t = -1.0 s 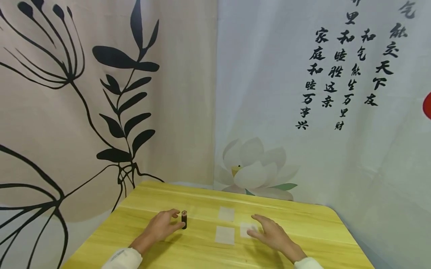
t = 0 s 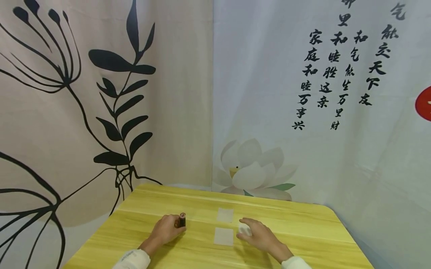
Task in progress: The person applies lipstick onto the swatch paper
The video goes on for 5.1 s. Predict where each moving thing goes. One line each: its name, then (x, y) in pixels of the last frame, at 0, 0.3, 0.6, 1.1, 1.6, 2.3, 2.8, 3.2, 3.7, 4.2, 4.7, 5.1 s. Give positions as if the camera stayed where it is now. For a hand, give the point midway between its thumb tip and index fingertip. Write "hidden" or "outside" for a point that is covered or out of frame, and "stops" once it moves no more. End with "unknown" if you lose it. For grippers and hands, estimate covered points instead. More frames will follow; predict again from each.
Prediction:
black lipstick tube with red tip: (181, 225) (179, 224) (191, 220) (208, 218) (215, 220) (216, 222) (215, 222) (217, 221) (218, 221) (220, 222) stops
black and rose-gold lipstick cap: (182, 218) (183, 219) (194, 214) (214, 212) (224, 214) (223, 217) (223, 217) (225, 217) (227, 217) (228, 218) (229, 219) (229, 221)
left hand: (181, 228) (182, 226) (192, 223) (208, 221) (216, 222) (216, 226) (216, 225) (217, 226) (218, 225) (220, 226) stops
right hand: (233, 227) (231, 227) (228, 224) (221, 214) (217, 215) (217, 220) (218, 219) (219, 219) (221, 216) (222, 220) stops

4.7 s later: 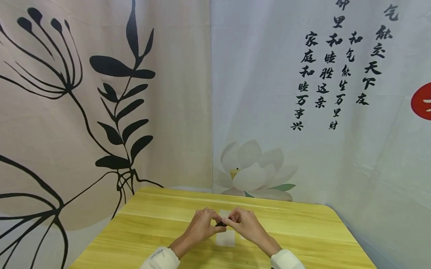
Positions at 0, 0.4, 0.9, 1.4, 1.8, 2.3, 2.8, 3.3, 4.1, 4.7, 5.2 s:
black lipstick tube with red tip: (220, 224) (221, 226) (220, 226) (220, 222) (216, 220) (211, 220) (211, 220) (214, 218) (231, 209) stops
black and rose-gold lipstick cap: (229, 220) (230, 222) (230, 221) (231, 217) (250, 210) (275, 217) (287, 231) stops
left hand: (222, 228) (222, 229) (220, 229) (220, 225) (215, 224) (210, 223) (210, 224) (213, 222) (230, 213) stops
right hand: (222, 220) (221, 223) (222, 222) (227, 217) (242, 209) (267, 218) (279, 231) (277, 224) (227, 209) stops

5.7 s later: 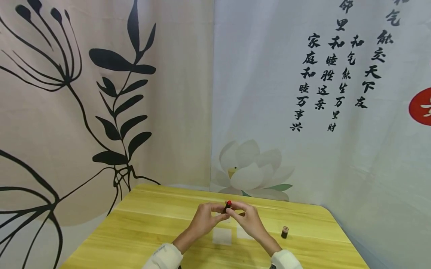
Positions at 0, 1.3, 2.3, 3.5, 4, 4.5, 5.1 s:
black lipstick tube with red tip: (227, 208) (228, 207) (228, 207) (216, 204) stops
left hand: (226, 212) (226, 214) (226, 214) (212, 204) stops

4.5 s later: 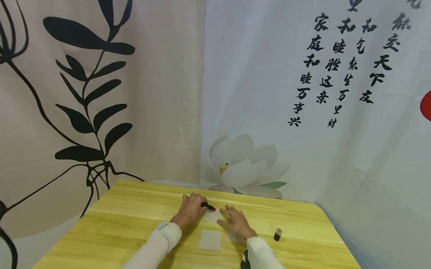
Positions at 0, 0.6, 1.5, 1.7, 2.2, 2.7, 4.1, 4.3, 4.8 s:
black lipstick tube with red tip: (207, 206) (208, 207) (207, 212) (207, 213) (206, 217) (205, 216) (208, 208) (209, 209) (207, 215)
left hand: (203, 206) (203, 208) (202, 212) (202, 213) (201, 218) (199, 218) (203, 210) (204, 212) (206, 220)

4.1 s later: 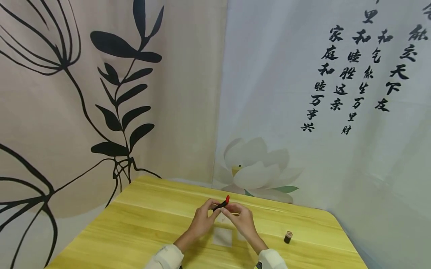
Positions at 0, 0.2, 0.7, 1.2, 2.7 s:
black lipstick tube with red tip: (222, 205) (222, 206) (221, 211) (218, 215) (225, 221)
left hand: (217, 206) (218, 208) (219, 216) (215, 219) (222, 225)
right hand: (220, 208) (219, 208) (218, 213) (222, 216) (260, 223)

